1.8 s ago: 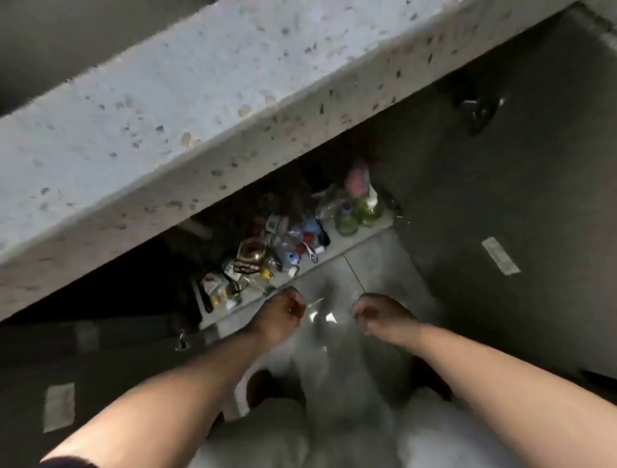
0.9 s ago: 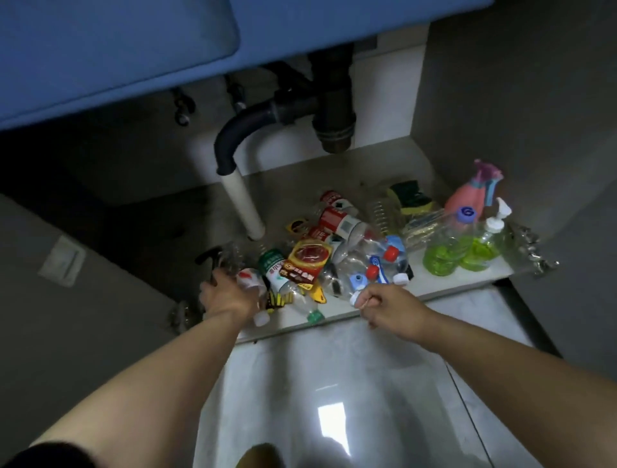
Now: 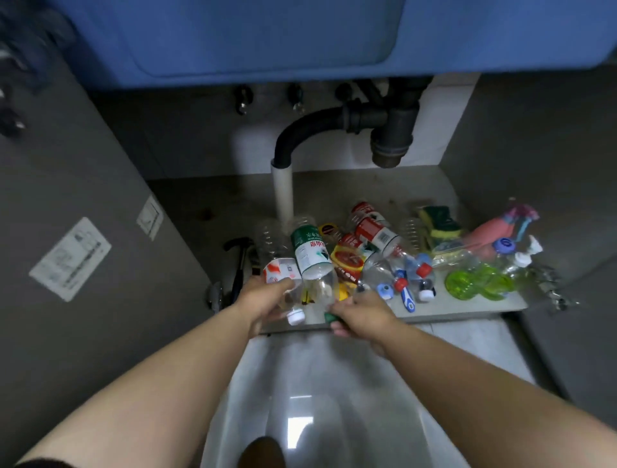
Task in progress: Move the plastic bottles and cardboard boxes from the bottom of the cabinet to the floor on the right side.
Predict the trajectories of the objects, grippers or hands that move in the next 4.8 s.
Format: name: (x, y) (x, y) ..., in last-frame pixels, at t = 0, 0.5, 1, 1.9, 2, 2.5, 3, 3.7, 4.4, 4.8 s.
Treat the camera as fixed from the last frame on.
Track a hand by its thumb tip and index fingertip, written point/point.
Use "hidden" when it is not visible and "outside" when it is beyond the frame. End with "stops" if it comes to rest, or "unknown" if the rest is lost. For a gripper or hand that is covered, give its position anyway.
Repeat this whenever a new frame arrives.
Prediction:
clear bottle with white and orange label: (281, 273) (465, 321) (475, 396) (502, 377) (505, 376) (520, 369) (519, 371) stops
green-capped bottle with green and white label: (312, 255) (586, 339) (545, 383) (524, 339) stops
red and yellow cardboard package: (348, 262) (348, 262) (348, 262) (355, 374) (374, 390) (413, 385) (392, 353) (382, 320) (416, 361) (459, 390)
clear bottle with blue label: (419, 259) (419, 259) (419, 259) (419, 259) (419, 259) (419, 259) (418, 258) (422, 259) (493, 394) (487, 374)
left hand: (297, 286)/(291, 285) (499, 369)/(472, 340) (500, 421)/(484, 400) (393, 388)/(388, 354) (378, 394)/(360, 347) (414, 389)/(400, 372) (388, 350)/(384, 341) (376, 315)/(378, 308) (414, 351)/(418, 346) (453, 381)/(460, 377)
right hand: (329, 311)/(334, 314) outside (536, 434)/(536, 444) (499, 392)/(518, 388) (502, 391)/(528, 392) (486, 376)/(502, 359) (414, 284)/(428, 291) (421, 291)/(425, 298) (505, 437)/(510, 445) (495, 411)/(486, 406)

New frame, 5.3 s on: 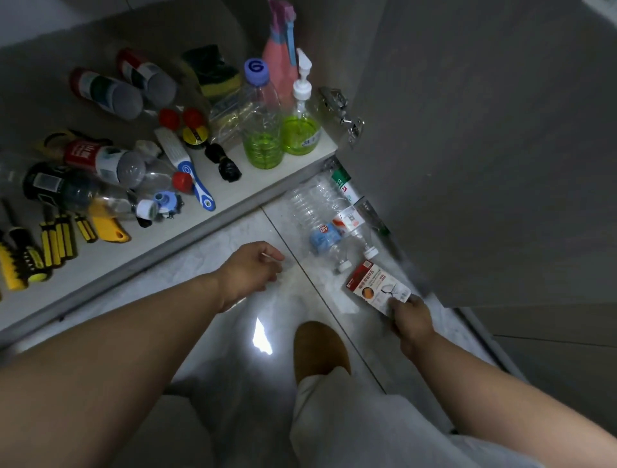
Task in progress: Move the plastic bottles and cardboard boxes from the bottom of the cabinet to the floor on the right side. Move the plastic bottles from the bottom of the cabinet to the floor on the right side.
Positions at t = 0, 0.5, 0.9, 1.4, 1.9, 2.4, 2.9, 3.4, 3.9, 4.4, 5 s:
red and yellow cardboard package: (379, 288) (355, 273) (363, 281) stops
red-capped bottle with red label: (109, 95) (109, 95) (109, 95) (73, 74) (91, 81) (81, 69) (156, 128) (243, 207) (230, 197) (223, 193) (254, 259)
red-capped bottle with red label: (148, 78) (148, 78) (148, 78) (148, 78) (128, 61) (128, 62) (206, 119) (303, 217) (273, 182) (260, 179) (287, 232)
left hand: (272, 267)/(281, 262) (214, 247)/(222, 242) (96, 202)/(108, 195) (120, 89)/(87, 54) (137, 87)/(133, 85) (117, 79)/(90, 56) (188, 159)/(172, 115) (269, 229)/(258, 191) (260, 212)/(244, 179) (253, 210)/(236, 175) (275, 287)/(270, 254)
right hand: (390, 307)/(383, 294) (338, 271)/(349, 271) (201, 187)/(199, 188) (170, 89)/(171, 74) (142, 86)/(155, 63) (154, 97)/(169, 66) (227, 169)/(229, 137) (324, 254)/(322, 228) (286, 223)/(287, 173) (260, 214)/(272, 176) (296, 260)/(309, 236)

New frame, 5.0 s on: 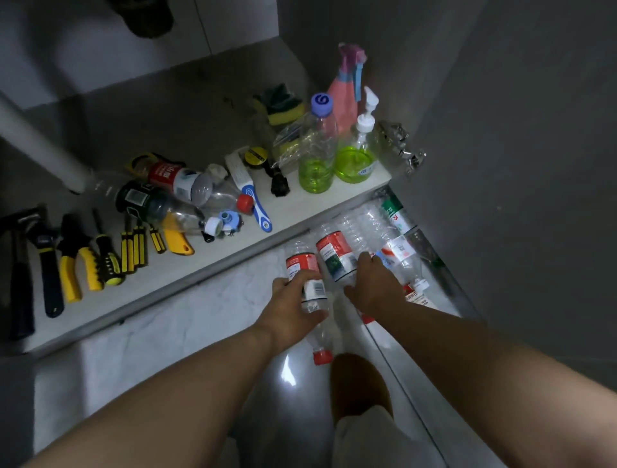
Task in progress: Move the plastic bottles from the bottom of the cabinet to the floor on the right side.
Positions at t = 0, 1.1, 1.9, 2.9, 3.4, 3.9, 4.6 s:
red-capped bottle with red label: (308, 281) (335, 254) (327, 256) stops
red-capped bottle with red label: (338, 257) (386, 236) hidden (379, 239) (379, 239) (382, 228) (388, 224)
red-capped bottle with red label: (182, 182) (182, 182) (182, 182) (241, 154) (355, 247) (355, 254) (355, 254)
white-capped bottle with dark green label: (143, 201) (143, 201) (143, 201) (205, 194) (305, 289) (304, 269) (316, 260)
left hand: (326, 311)/(323, 277) (343, 286)/(336, 258) (208, 224)/(214, 214) (222, 213)/(210, 200) (321, 309)/(308, 305) (324, 280)/(300, 278) (335, 285)/(318, 259)
right hand: (345, 286)/(359, 262) (388, 268)/(412, 251) (326, 227)/(328, 197) (277, 210)/(295, 196) (368, 297)/(384, 283) (363, 278)/(390, 241) (369, 281)/(389, 238)

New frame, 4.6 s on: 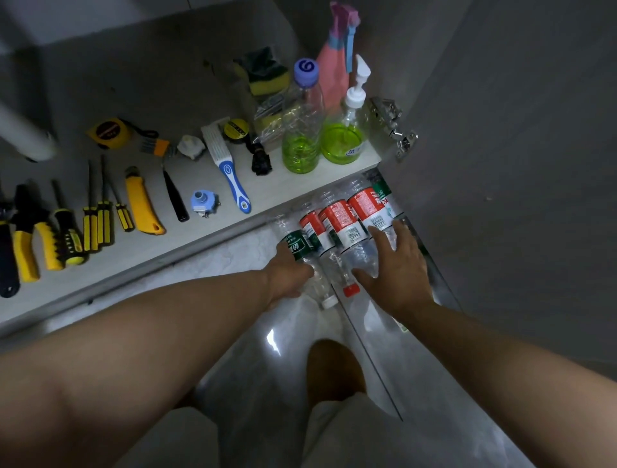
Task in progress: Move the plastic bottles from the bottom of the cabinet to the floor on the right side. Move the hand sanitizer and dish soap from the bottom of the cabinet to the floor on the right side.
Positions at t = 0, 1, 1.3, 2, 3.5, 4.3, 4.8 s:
red-capped bottle with red label: (372, 211) (387, 228) stops
red-capped bottle with red label: (344, 226) (344, 226) (344, 226) (334, 239) (335, 223) (344, 237) (344, 237)
white-capped bottle with dark green label: (297, 246) (255, 287) (264, 276) (292, 256) stops
purple-capped bottle of green soap: (302, 123) (302, 123) (302, 123) (302, 123) (302, 123) (302, 124) (339, 189)
pump bottle of green soap: (344, 133) (344, 133) (344, 133) (344, 133) (344, 133) (342, 131) (400, 209)
left hand: (315, 273)/(299, 244) (202, 307)/(201, 283) (264, 317)/(253, 272) (296, 283)/(290, 253) (249, 270)/(245, 242) (316, 96)/(315, 50) (362, 163)/(353, 134)
right hand: (350, 269)/(373, 226) (322, 308)/(322, 274) (336, 323)/(334, 276) (336, 291)/(360, 265) (314, 272)/(317, 240) (360, 92)/(355, 68) (430, 152)/(433, 137)

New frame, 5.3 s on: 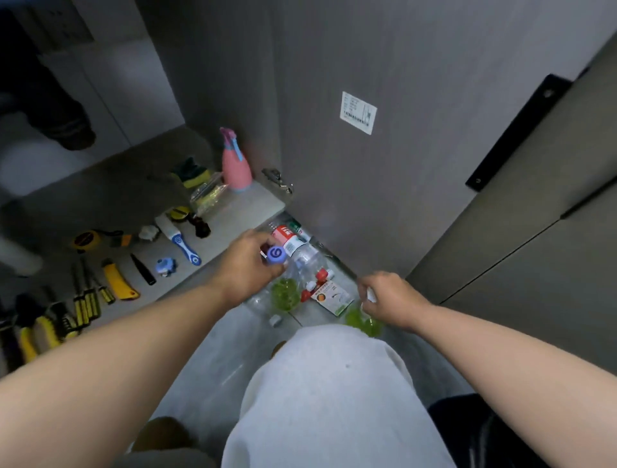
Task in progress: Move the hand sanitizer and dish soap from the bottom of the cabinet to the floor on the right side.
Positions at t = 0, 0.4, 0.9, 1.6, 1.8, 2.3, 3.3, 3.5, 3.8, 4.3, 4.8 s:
red and yellow cardboard package: (332, 295) (332, 295) (323, 292) (291, 262) (274, 251) stops
purple-capped bottle of green soap: (282, 282) (276, 284) (261, 279) (240, 288) (232, 290) (293, 295) (339, 284) stops
pink spray bottle: (235, 166) (235, 166) (235, 166) (235, 166) (235, 166) (235, 166) (235, 166) (235, 166) (235, 166) (235, 166) (219, 166)
left hand: (285, 266)/(281, 255) (277, 273)/(273, 257) (257, 261)/(253, 250) (230, 273)/(228, 262) (222, 275)/(221, 264) (289, 278)/(288, 265) (297, 286)/(296, 265) (294, 293)/(296, 282) (280, 294)/(283, 286) (225, 255)/(229, 252) (182, 226)/(187, 217)
right hand: (365, 304)/(365, 299) (380, 308)/(372, 298) (338, 303)/(336, 290) (295, 259)/(299, 262) (283, 251)/(292, 246) (284, 305)/(294, 272) (339, 347)/(342, 351) (370, 330)/(393, 327) (356, 325)/(377, 325) (268, 270)/(267, 268) (208, 151)/(221, 128)

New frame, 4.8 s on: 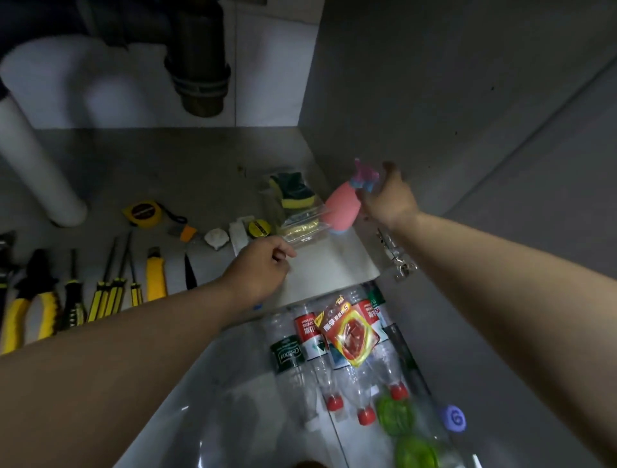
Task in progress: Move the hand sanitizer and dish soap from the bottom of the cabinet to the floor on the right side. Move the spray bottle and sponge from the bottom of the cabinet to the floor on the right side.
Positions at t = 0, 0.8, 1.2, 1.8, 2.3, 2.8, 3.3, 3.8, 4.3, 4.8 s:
pink spray bottle: (343, 205) (324, 252) (226, 207) (225, 214) (243, 227) (358, 336) outside outside outside outside
bagged green and yellow sponges: (294, 198) (294, 198) (294, 198) (304, 205) (329, 202) (470, 280) (513, 426) (506, 405) (509, 429) (454, 433)
left hand: (278, 263)/(292, 259) (347, 274)/(314, 231) (249, 203)/(217, 200) (250, 210)/(226, 203) (270, 230)/(243, 213) (398, 391)/(381, 316) outside/(411, 445) outside (387, 458)/(401, 448) outside/(480, 421)
right hand: (360, 191)/(385, 171) (364, 183)/(357, 192) (336, 192)/(347, 202) (299, 203)/(315, 217) (328, 209)/(339, 213) (493, 312)/(483, 315) (553, 464)/(521, 448) (551, 446)/(512, 429) outside/(506, 450) outside/(481, 463)

